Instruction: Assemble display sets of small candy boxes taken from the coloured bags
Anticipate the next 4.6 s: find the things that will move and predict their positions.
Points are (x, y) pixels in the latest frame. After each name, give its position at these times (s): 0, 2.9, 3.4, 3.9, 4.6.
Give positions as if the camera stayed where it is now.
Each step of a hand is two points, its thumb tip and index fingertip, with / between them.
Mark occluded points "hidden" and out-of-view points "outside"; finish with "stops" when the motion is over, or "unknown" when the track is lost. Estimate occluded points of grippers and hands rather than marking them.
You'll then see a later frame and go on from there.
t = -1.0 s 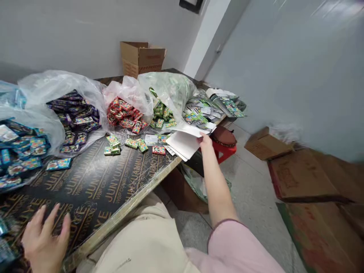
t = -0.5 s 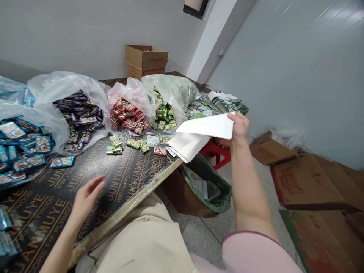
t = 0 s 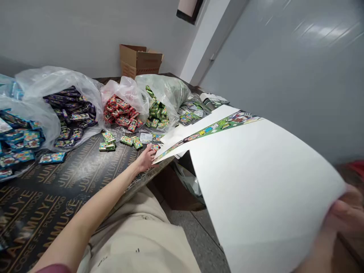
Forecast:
green printed display box: (250, 178) (101, 173) (102, 179) (100, 180) (105, 179)
left hand: (150, 144)/(157, 149) (87, 173)/(72, 162) (85, 173)/(83, 165) unknown
right hand: (338, 197)/(317, 188) (111, 156)/(112, 137) (104, 155)/(102, 152) (104, 151)/(100, 150) (110, 169)/(100, 153)

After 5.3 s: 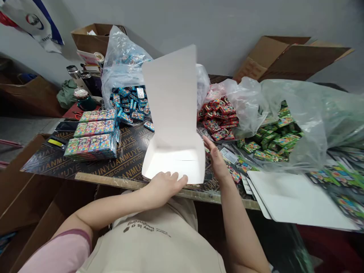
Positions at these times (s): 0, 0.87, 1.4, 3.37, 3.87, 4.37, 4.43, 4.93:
green printed display box: (173, 140) (180, 161) (180, 161) (179, 156) (188, 167) (182, 162) stops
stack of multicoloured candy packs: (90, 147) (95, 147) (111, 155) (163, 157) (178, 173) stops
stack of multicoloured candy packs: (94, 127) (94, 127) (94, 127) (94, 127) (94, 127) (96, 132) (97, 132) (114, 144)
left hand: (172, 185)/(185, 182) (70, 144)/(80, 156) (99, 160)/(101, 155) (158, 177)/(157, 173) (153, 173)/(151, 163) (86, 118)/(88, 127) (89, 120)/(91, 129) (106, 150)/(99, 136)

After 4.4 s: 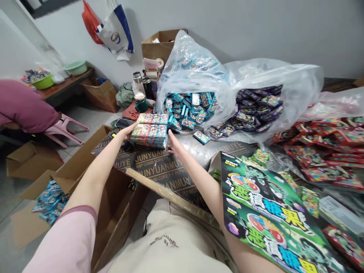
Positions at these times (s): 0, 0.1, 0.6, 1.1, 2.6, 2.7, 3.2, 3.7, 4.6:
green printed display box: (262, 209) (262, 209) (262, 209) (262, 209) (262, 209) (262, 209) (262, 209) (262, 209) (265, 168)
stack of multicoloured candy packs: (149, 136) (149, 135) (164, 152) (168, 160) (268, 169) (263, 172) (250, 185) (250, 188) (244, 182)
left hand: (142, 121)/(141, 129) (145, 123)/(143, 131) (155, 156)/(148, 139) unknown
right hand: (169, 130)/(164, 139) (167, 127)/(163, 137) (172, 156)/(179, 141) (172, 176)/(167, 146) (259, 180)/(264, 146) (256, 183)/(257, 151) (243, 194)/(237, 163) (249, 196)/(251, 164) (271, 175)/(262, 174)

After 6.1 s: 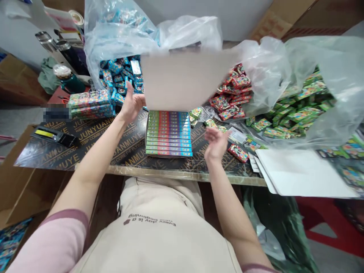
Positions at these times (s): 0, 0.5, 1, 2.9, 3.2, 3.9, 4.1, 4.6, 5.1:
green printed display box: (171, 110) (171, 140) (171, 135) (161, 146) (161, 146) (161, 146) (161, 146) (164, 155) (159, 155)
strip of clear tape: hidden hidden hidden (57, 143) (59, 142) (67, 142) (96, 147) (156, 201) (156, 185)
left hand: (139, 89)/(154, 99) (154, 159)/(147, 134) (153, 156)/(152, 140) (68, 144)/(63, 143) (68, 143)/(63, 143) (59, 149)/(53, 147) (89, 163)/(92, 156) (159, 175)/(161, 162) (154, 178)/(160, 167)
right hand: (228, 131)/(206, 129) (187, 160)/(194, 166) (186, 156)/(190, 163) (46, 140)/(57, 140) (51, 139)/(57, 141) (77, 134)/(79, 138) (105, 142)/(111, 146) (149, 248)/(150, 236) (155, 199)/(157, 199)

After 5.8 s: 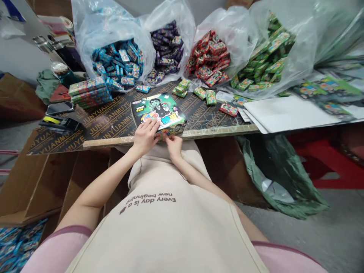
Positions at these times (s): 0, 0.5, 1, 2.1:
green printed display box: (159, 114) (159, 115) (158, 116) (59, 203)
left hand: (157, 135)/(160, 122) (162, 137)/(161, 121) (168, 134)/(164, 120) (38, 223)/(38, 225)
right hand: (163, 132)/(166, 141) (171, 137)/(176, 143) unknown

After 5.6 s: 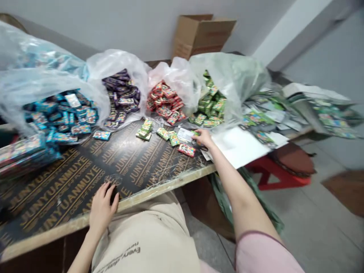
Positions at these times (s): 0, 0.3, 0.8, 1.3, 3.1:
flat printed candy sleeve: (188, 136) (181, 130) (178, 132) (187, 134) (187, 134)
bunch of flat printed candy sleeves: (263, 136) (263, 136) (263, 136) (263, 136) (241, 138)
left hand: (117, 193)/(115, 185) (118, 194)/(115, 186) (127, 185)/(125, 178) (190, 162)/(197, 151) (188, 161)/(193, 150)
right hand: (191, 135)/(193, 134) (188, 126)/(188, 127) (185, 123)/(182, 122) (246, 119)/(258, 111) (236, 122)/(238, 124)

